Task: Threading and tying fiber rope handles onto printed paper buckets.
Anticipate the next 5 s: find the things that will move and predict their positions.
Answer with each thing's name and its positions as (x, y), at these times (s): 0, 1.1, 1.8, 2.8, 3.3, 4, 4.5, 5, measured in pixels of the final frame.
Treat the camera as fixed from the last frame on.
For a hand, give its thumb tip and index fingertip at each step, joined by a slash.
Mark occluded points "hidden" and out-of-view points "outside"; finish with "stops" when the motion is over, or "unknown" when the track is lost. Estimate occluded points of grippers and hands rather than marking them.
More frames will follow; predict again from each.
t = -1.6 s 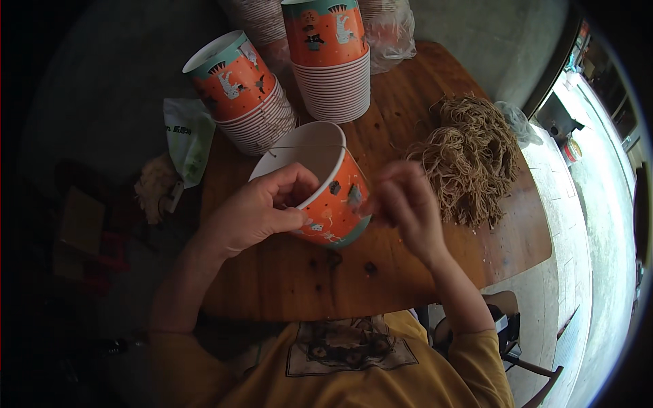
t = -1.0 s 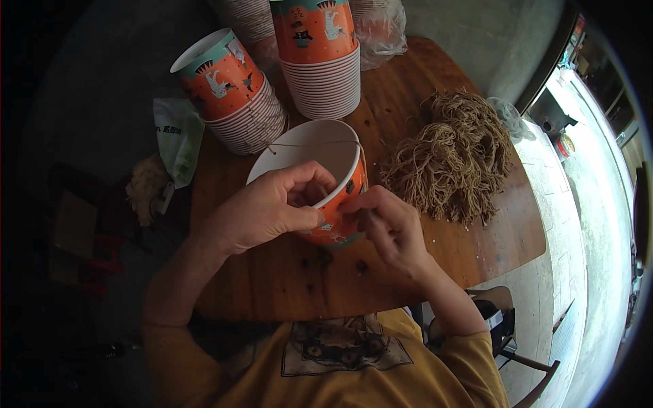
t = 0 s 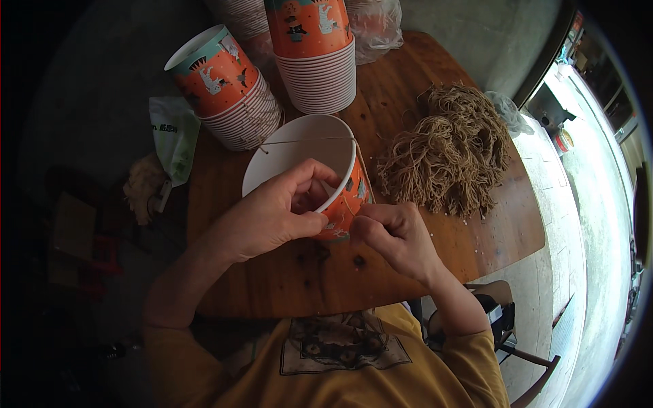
orange printed paper bucket: (306, 177) (341, 191) stops
fiber rope strand: (355, 143) (367, 162) (364, 169) (370, 171) (377, 157) (388, 156) (388, 174) (333, 186)
left hand: (326, 221)/(341, 188) (349, 206)/(349, 203) (380, 202)/(390, 202) (404, 199)/(409, 202) (405, 198)/(409, 202) (405, 188)/(409, 192) (405, 202)/(409, 196) (405, 208)/(408, 174)
right hand: (361, 221)/(360, 242) (393, 225)/(399, 220) (395, 207)/(397, 213) (388, 196)/(398, 189) (407, 170)/(414, 160) (412, 207)/(421, 205) (409, 219)/(414, 209) (414, 195)/(400, 180)

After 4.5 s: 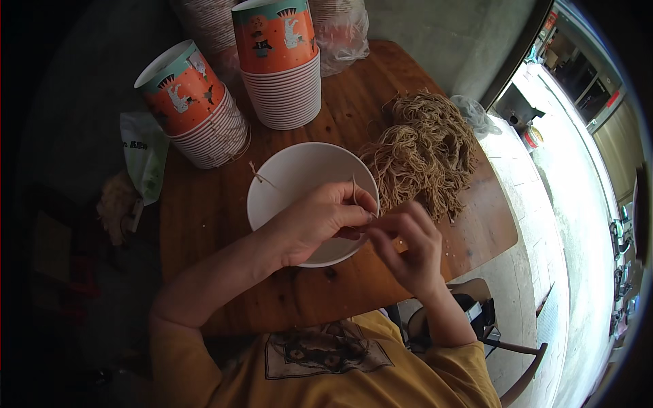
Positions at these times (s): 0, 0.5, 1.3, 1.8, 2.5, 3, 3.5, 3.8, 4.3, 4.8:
fiber rope strand: (353, 188) (299, 202) (302, 197) (306, 193) (300, 194) (305, 197) (304, 197) (281, 206) (298, 195) (302, 199)
left hand: (372, 213)/(375, 208) (372, 220)/(373, 186) (359, 240)/(366, 210) (359, 237)/(361, 204) (360, 229)/(360, 224) (358, 240)/(364, 229) (366, 234)/(377, 224) (375, 242)/(380, 230) (359, 226)/(355, 222) (353, 227)/(349, 220)
right hand: (376, 230)/(380, 221) (380, 207)/(365, 193) (382, 228)/(384, 222) (370, 233)/(375, 223) (371, 227)/(376, 220) (369, 235)/(374, 227) (380, 228)/(382, 221) (378, 229)/(377, 223) (375, 235)/(377, 227) (367, 237)/(372, 228)

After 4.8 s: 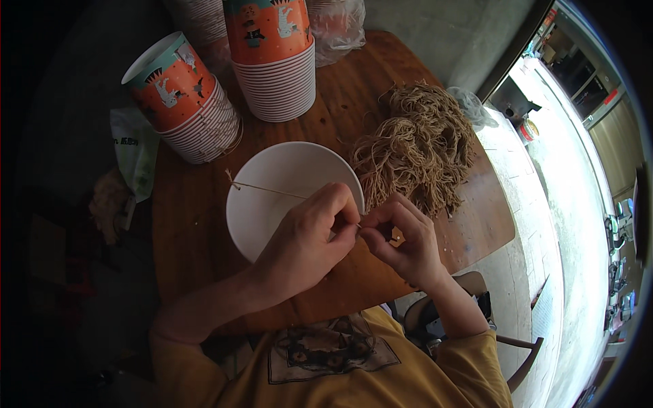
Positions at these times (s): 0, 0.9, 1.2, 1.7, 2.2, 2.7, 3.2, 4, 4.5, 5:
orange printed paper bucket: (294, 205) (294, 205) (294, 205) (294, 205) (294, 205) (294, 205) (294, 205) (294, 205) (269, 216) (239, 225)
fiber rope strand: (298, 196) (282, 194) (283, 194) (290, 196) (288, 202) (289, 203) (285, 201) (288, 198) (333, 184) (363, 171)
left hand: (352, 225)/(347, 217) (358, 221)/(356, 207) (359, 219)/(356, 212) (360, 222)/(357, 213) (350, 230)/(348, 216) (356, 232)/(348, 221) (347, 227)/(348, 216) (342, 236)/(338, 229) (306, 269)/(302, 251) (310, 255)/(319, 237)
right hand: (365, 234)/(370, 224) (372, 222)/(375, 214) (368, 224)/(368, 219) (367, 225)/(371, 216) (367, 226)/(370, 217) (367, 227)/(370, 217) (366, 230)/(368, 220) (378, 235)/(380, 225) (359, 253)/(353, 241) (364, 218)/(365, 214)

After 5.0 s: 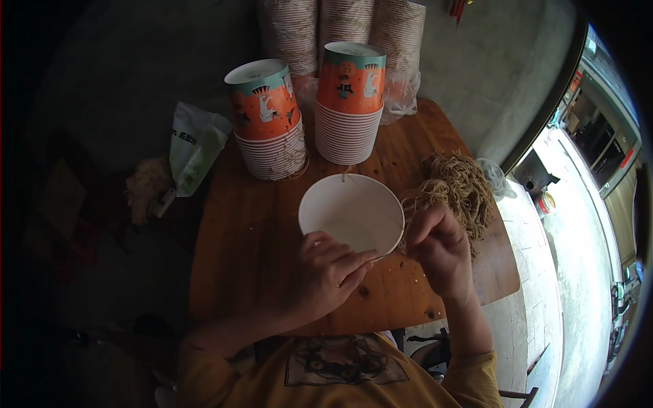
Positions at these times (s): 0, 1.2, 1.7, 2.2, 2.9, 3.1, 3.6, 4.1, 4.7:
orange printed paper bucket: (351, 216) (274, 102) (263, 101) stops
fiber rope strand: (404, 216) (305, 147) (305, 147) hidden hidden hidden hidden hidden hidden
orange printed paper bucket: (352, 80) (352, 80) (352, 81) (349, 59) (372, 21) (394, 33) (444, 149) (411, 151) (347, 233)
orange printed paper bucket: hidden hidden hidden (346, 112) (348, 61) (348, 68) (327, 184) (303, 171) (303, 171)
orange printed paper bucket: hidden hidden hidden (346, 123) (341, 72) (327, 79) (289, 152) (290, 107) (234, 231)
left hand: (363, 267)/(374, 253) (221, 98)/(233, 96) (260, 151)/(265, 150) (321, 97)/(319, 95) (316, 31)/(319, 33) (314, 15)/(317, 15) (320, 169)/(313, 165) (318, 150)/(345, 139) (239, 286)/(271, 267)
right hand: (417, 236)/(419, 232) (288, 52)/(274, 75) (333, 61)/(349, 39) (346, 37)/(360, 31) outside outside (497, 173)/(464, 157) (455, 175)/(419, 161) (414, 221)/(374, 216)

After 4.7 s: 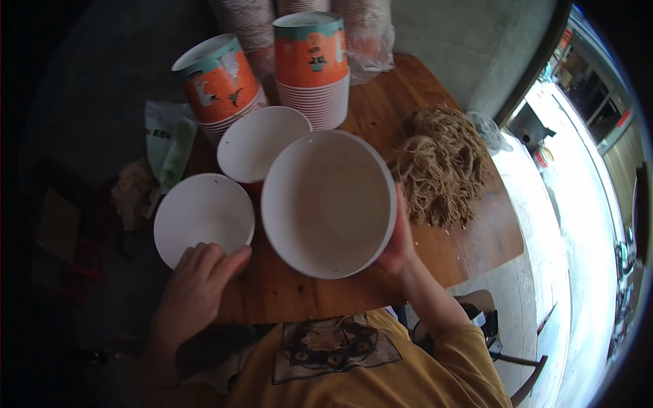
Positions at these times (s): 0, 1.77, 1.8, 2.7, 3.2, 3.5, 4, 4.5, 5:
orange printed paper bucket: (329, 204) (325, 218) (324, 216) (332, 208) (326, 217) (329, 214) (335, 217) (331, 211) (329, 214)
fiber rope strand: hidden hidden hidden (412, 244) (373, 243) (400, 258) (369, 247) (410, 240) (365, 248)
left hand: (215, 279)/(243, 254) (314, 278)/(325, 268) (314, 278)/(326, 267) (314, 251)/(332, 236) (334, 245)/(353, 220) (341, 250)/(357, 221) (360, 255)/(385, 228) (353, 254)/(360, 249) (362, 264)/(349, 261)
right hand: (400, 184)/(355, 182) (415, 187)/(406, 180) (414, 190)/(405, 184) (385, 280)/(383, 279) (373, 252)/(382, 248) (372, 246)/(383, 243) (374, 251)/(378, 252) (367, 260)/(373, 254) (371, 245)/(379, 242)

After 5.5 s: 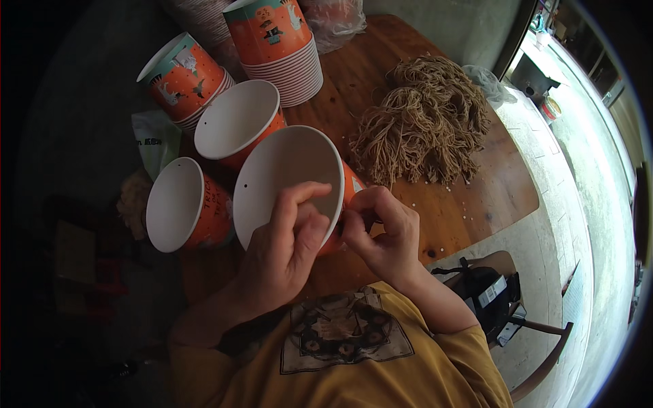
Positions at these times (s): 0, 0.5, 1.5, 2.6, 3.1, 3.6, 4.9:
orange printed paper bucket: (295, 190) (291, 210) (295, 198) (325, 179) (324, 179) (317, 183) (319, 194)
fiber rope strand: (345, 212) (401, 193) (355, 210) (426, 209) (385, 206) (357, 203) (374, 195)
left hand: (327, 223)/(322, 211) (336, 224)/(333, 216) (330, 199)/(332, 193) (374, 253)/(373, 247) (343, 223)/(351, 178) (339, 230)/(349, 187) (363, 176)/(368, 173)
right hand: (347, 214)/(354, 210) (357, 226)/(365, 218) (360, 212)/(357, 207) (387, 257)/(389, 241) (382, 212)/(392, 208) (361, 208)/(370, 207) (387, 199)/(379, 199)

